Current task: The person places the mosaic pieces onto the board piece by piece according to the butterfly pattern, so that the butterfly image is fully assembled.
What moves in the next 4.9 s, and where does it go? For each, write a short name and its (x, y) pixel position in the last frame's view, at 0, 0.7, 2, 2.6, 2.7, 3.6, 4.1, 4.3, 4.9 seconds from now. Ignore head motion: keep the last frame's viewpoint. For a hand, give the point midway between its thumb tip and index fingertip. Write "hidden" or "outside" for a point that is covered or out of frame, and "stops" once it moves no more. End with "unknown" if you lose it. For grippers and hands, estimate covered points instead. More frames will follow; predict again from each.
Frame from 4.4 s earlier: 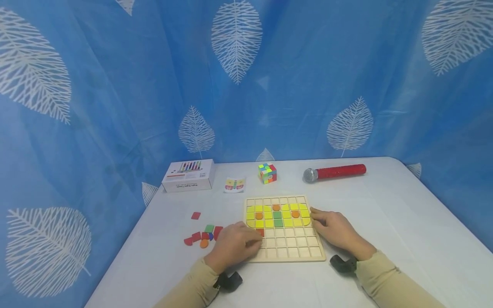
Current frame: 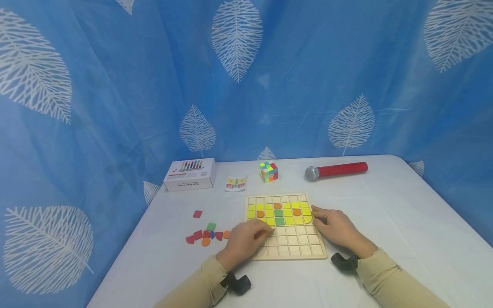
green square tile: (211, 227) (211, 227) (213, 225) (258, 223) (263, 225) (282, 232) stops
left hand: (274, 235) (275, 240) (214, 227) (258, 225) (266, 227) (281, 245) (279, 246) (279, 246) (246, 216)

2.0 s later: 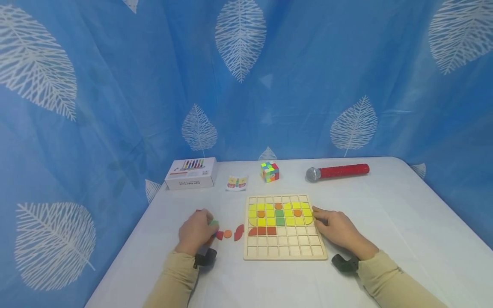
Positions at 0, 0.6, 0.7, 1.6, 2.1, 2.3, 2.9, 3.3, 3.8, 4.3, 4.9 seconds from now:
green square tile: (214, 224) (259, 223) (264, 225) (282, 232) stops
red square tile: (198, 211) (198, 211) (198, 211) (198, 211) (198, 211) (198, 211) (198, 211) (198, 211) (203, 212) (225, 211) (274, 230)
left hand: (215, 227) (259, 225) (267, 227) (282, 246) (279, 247) (280, 246) (247, 215) (197, 215) (200, 220) (225, 217) (276, 235)

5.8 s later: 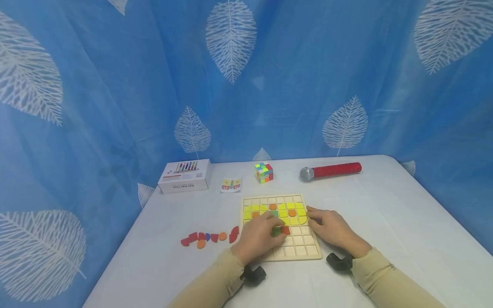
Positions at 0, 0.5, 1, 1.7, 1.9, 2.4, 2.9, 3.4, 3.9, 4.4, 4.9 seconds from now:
red square tile: (193, 237) (193, 237) (193, 237) (194, 237) (197, 233) (200, 227) (265, 228) (296, 228) stops
left hand: (288, 234) (287, 245) (263, 230) (195, 243) (197, 240) (200, 230) (266, 229) (297, 228) (298, 231) (261, 249) (207, 231)

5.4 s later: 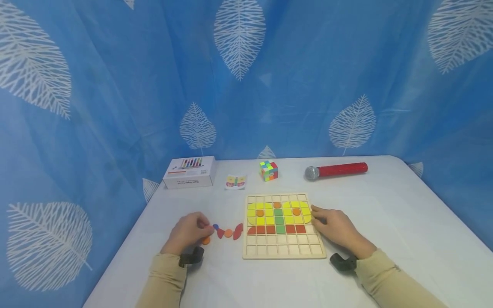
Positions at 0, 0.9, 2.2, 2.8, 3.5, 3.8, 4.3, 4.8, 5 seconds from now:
red quarter-circle tile: (210, 228) (302, 225) (311, 230) (313, 232) (311, 230) stops
left hand: (211, 231) (304, 223) (315, 229) (313, 235) (309, 226) (258, 209) (190, 226) (197, 237) (196, 236)

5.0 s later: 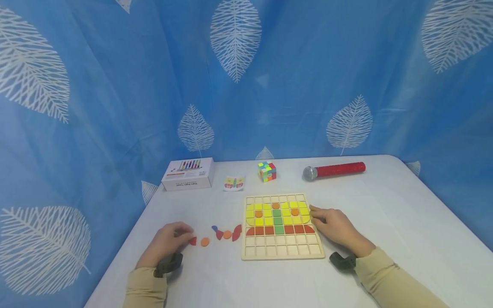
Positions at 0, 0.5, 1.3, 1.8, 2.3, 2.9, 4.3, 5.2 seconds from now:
red quarter-circle tile: (193, 240) (194, 236) (247, 240) (250, 241) (249, 236) (248, 233) (244, 229) (249, 235)
left hand: (194, 237) (197, 242) (249, 241) (250, 242) (249, 236) (246, 235) (245, 233) (251, 237)

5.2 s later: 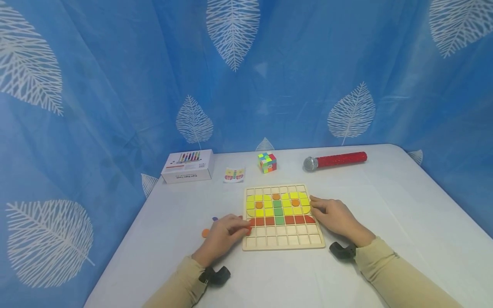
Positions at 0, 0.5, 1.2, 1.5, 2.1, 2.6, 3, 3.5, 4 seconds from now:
orange round tile: (206, 233) (206, 233) (206, 233) (206, 233) (206, 233) (215, 229) (243, 228) (259, 232) (262, 233)
left hand: (251, 230) (251, 233) (254, 239) (244, 226) (207, 233) (217, 232) (245, 233) (259, 237) (262, 244)

